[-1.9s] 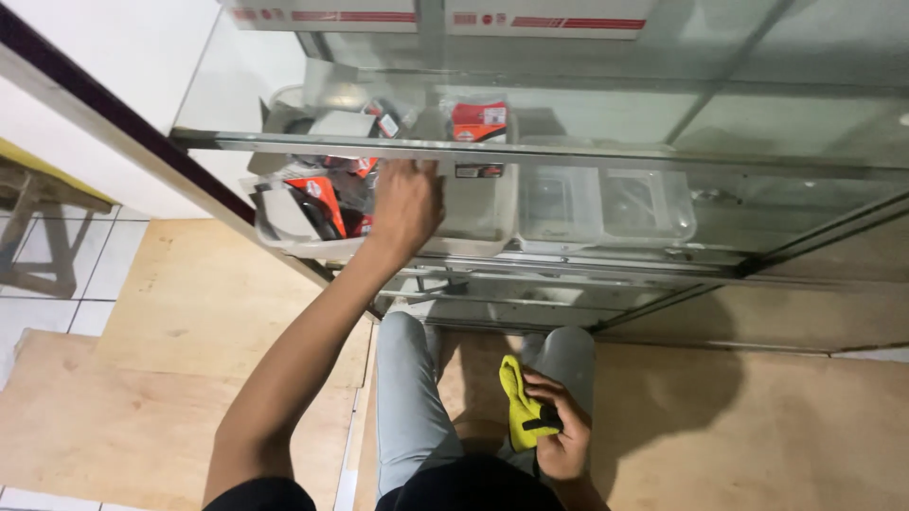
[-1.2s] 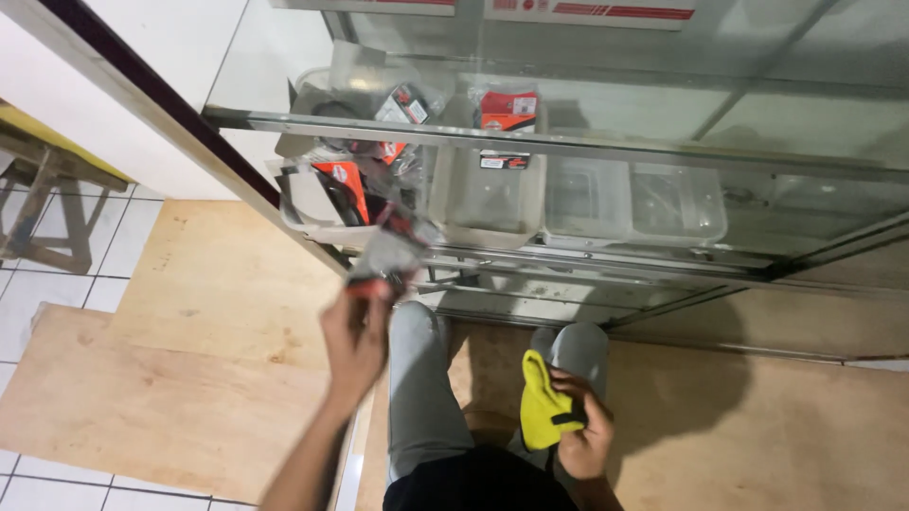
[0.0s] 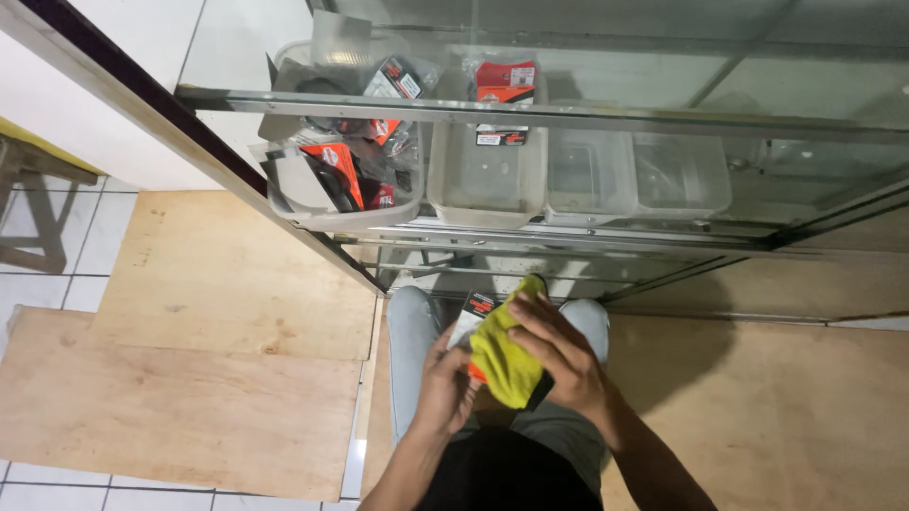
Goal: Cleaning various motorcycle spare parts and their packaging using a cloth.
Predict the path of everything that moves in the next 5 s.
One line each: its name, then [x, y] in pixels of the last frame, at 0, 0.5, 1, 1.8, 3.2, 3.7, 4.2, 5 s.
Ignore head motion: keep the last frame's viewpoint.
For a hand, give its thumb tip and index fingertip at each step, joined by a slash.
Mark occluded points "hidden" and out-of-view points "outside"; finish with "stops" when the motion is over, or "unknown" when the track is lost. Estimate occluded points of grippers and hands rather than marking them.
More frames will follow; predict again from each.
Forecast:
yellow and black cloth: [508, 348] [538, 330] [483, 335] [475, 344] [493, 351] [467, 374] [494, 391] [503, 372]
orange and black spare part packet: [474, 332] [464, 334] [443, 323] [429, 321] [456, 321] [449, 336] [464, 344] [472, 336]
left hand: [466, 353]/[475, 321] [454, 347]/[464, 335] [459, 348]/[477, 342] [449, 335]/[421, 320] [470, 334]/[456, 300] [457, 343]/[460, 313] [454, 343]/[461, 326] [448, 336]/[461, 322]
right hand: [508, 362]/[510, 333] [529, 342]/[542, 319] [466, 431]/[492, 345] [486, 388]/[497, 338] [480, 387]/[505, 364] [503, 387]/[472, 391] [497, 388]/[484, 367] [504, 399]/[494, 386]

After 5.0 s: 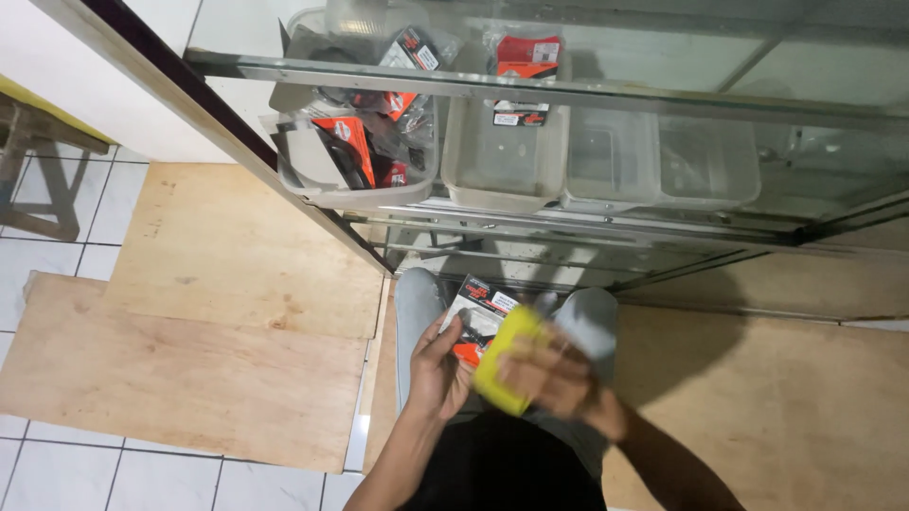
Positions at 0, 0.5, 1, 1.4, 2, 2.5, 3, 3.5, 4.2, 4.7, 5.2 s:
yellow and black cloth: [508, 361] [527, 328] [491, 388] [498, 364] [486, 358] [515, 310] [517, 331] [521, 323] [478, 377] [492, 355] [516, 330]
orange and black spare part packet: [479, 322] [478, 323] [481, 317] [486, 318] [490, 321] [490, 346] [480, 330] [476, 321] [483, 314] [451, 308] [470, 320]
left hand: [454, 322]/[468, 308] [454, 319]/[466, 305] [459, 317]/[475, 302] [466, 321]/[483, 309] [435, 319]/[496, 313] [429, 322]/[496, 311] [458, 321]/[478, 314] [435, 315]/[465, 285] [426, 323]/[467, 278] [418, 321]/[455, 300] [441, 323]/[473, 313]
right hand: [509, 387]/[500, 374] [529, 373]/[513, 344] [493, 397]/[486, 392] [500, 380]/[490, 375] [486, 379]/[477, 367] [528, 328]/[497, 317] [532, 352]/[526, 310] [526, 347]/[528, 314] [488, 391]/[486, 358] [490, 380]/[483, 355] [517, 361]/[502, 343]

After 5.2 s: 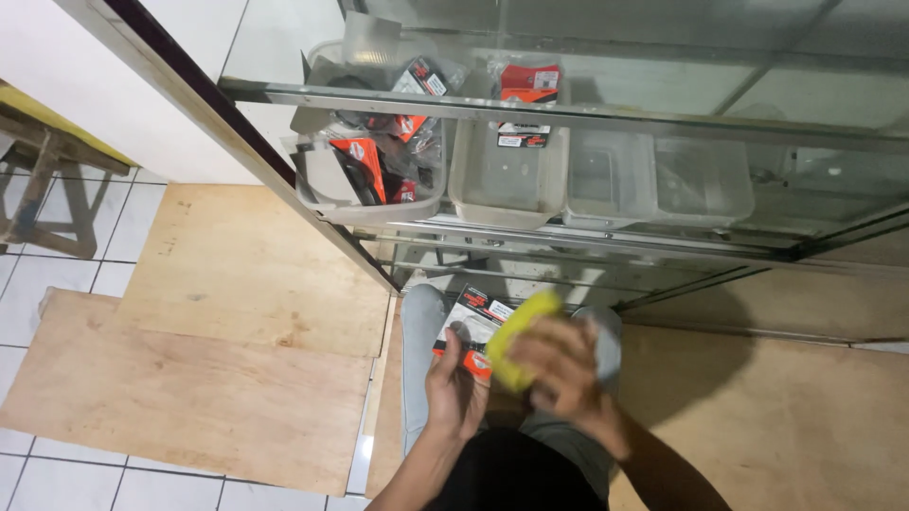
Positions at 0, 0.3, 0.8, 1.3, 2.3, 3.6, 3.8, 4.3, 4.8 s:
yellow and black cloth: [520, 341] [518, 344] [515, 329] [512, 335] [512, 361] [499, 390] [541, 325] [498, 380] [505, 334]
orange and black spare part packet: [474, 331] [473, 331] [487, 342] [479, 353] [474, 323] [486, 327] [487, 335] [485, 330] [487, 339]
left hand: [447, 333]/[478, 323] [449, 332]/[478, 320] [443, 336]/[502, 334] [436, 335]/[494, 317] [424, 329]/[453, 288] [449, 330]/[496, 324] [453, 330]/[494, 317] [454, 333]/[493, 334] [453, 332]/[500, 330]
right hand: [520, 371]/[506, 353] [517, 380]/[504, 356] [516, 371]/[501, 351] [507, 355]/[495, 337] [506, 386]/[500, 373] [507, 422]/[493, 406] [549, 373]/[525, 350] [522, 422]/[496, 393] [520, 367]/[496, 348]

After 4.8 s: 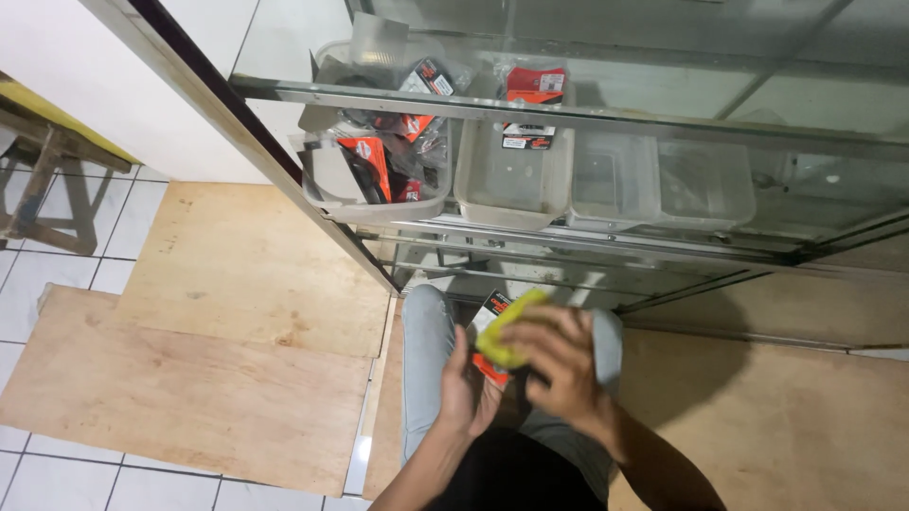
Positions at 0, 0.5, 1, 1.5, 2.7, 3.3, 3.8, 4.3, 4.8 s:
yellow and black cloth: [508, 332] [494, 330] [530, 349] [512, 360] [525, 369] [521, 400] [532, 341] [532, 335] [507, 371]
orange and black spare part packet: [490, 338] [491, 361] [472, 343] [476, 329] [483, 350] [487, 375] [485, 332] [485, 317] [486, 316]
left hand: [456, 330]/[503, 329] [438, 333]/[494, 334] [444, 335]/[465, 299] [440, 333]/[485, 312] [459, 334]/[488, 332] [482, 346]/[480, 366] [461, 321]/[486, 325] [460, 323]/[462, 279] [456, 327]/[489, 321]
right hand: [523, 366]/[500, 346] [498, 348]/[487, 336] [527, 379]/[514, 358] [523, 396]/[506, 378] [539, 418]/[525, 403] [528, 430]/[521, 427] [539, 384]/[522, 359] [535, 373]/[518, 354] [511, 406]/[503, 388]

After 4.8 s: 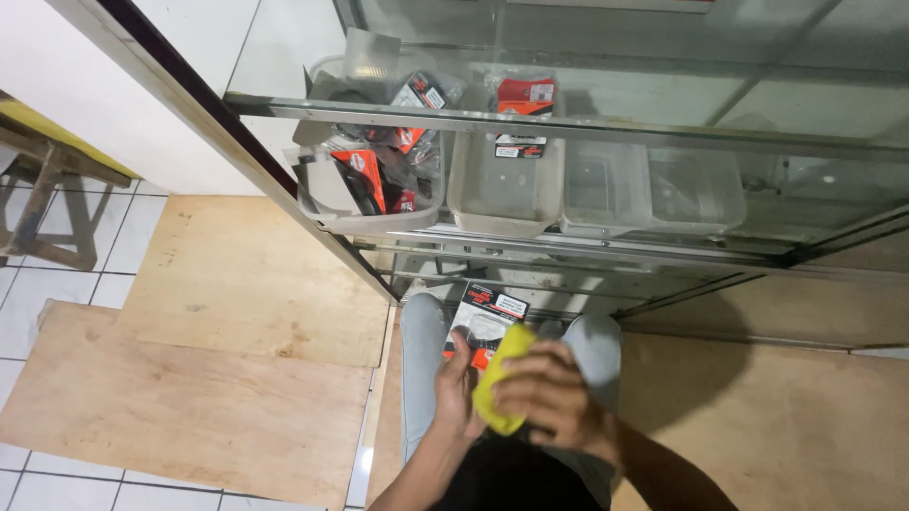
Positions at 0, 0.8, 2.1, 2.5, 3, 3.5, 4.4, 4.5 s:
yellow and black cloth: [503, 379] [534, 339] [512, 369] [532, 317] [528, 315] [521, 327] [505, 371] [513, 352]
orange and black spare part packet: [483, 325] [488, 330] [490, 326] [499, 349] [502, 357] [494, 355] [485, 324] [486, 326]
left hand: [452, 336]/[486, 330] [462, 337]/[502, 325] [434, 332]/[494, 305] [449, 338]/[506, 323] [470, 341]/[507, 314] [460, 338]/[502, 309] [447, 337]/[493, 322] [451, 338]/[490, 319]
right hand: [508, 414]/[500, 397] [545, 390]/[519, 368] [520, 398]/[503, 387] [527, 353]/[512, 337] [538, 340]/[514, 332] [513, 354]/[509, 338] [506, 395]/[505, 385] [519, 389]/[510, 370]

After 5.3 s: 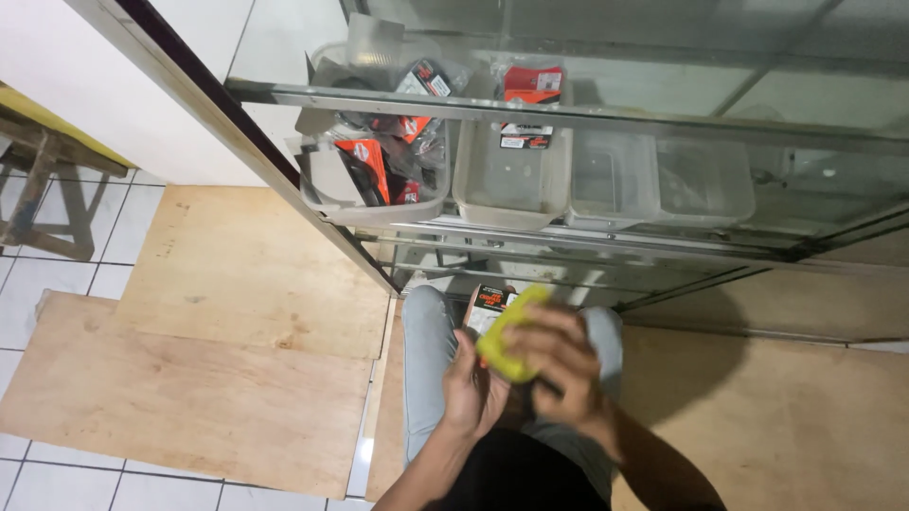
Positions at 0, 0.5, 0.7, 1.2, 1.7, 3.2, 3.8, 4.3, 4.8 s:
yellow and black cloth: [511, 336] [541, 326] [540, 323] [533, 324] [499, 376] [504, 353] [527, 324] [526, 332] [535, 318]
orange and black spare part packet: [487, 322] [491, 334] [493, 336] [478, 321] [478, 324] [486, 325] [495, 345] [500, 357] [475, 330]
left hand: [459, 335]/[488, 311] [462, 341]/[485, 299] [461, 340]/[487, 302] [437, 330]/[472, 298] [428, 343]/[455, 301] [451, 329]/[489, 310] [452, 331]/[495, 311] [476, 334]/[504, 313] [443, 322]/[476, 301]
right hand: [533, 370]/[509, 345] [558, 345]/[540, 305] [560, 345]/[547, 301] [535, 373]/[520, 349] [491, 382]/[485, 368] [521, 394]/[498, 368] [534, 353]/[511, 337] [547, 346]/[533, 309] [545, 333]/[541, 297]

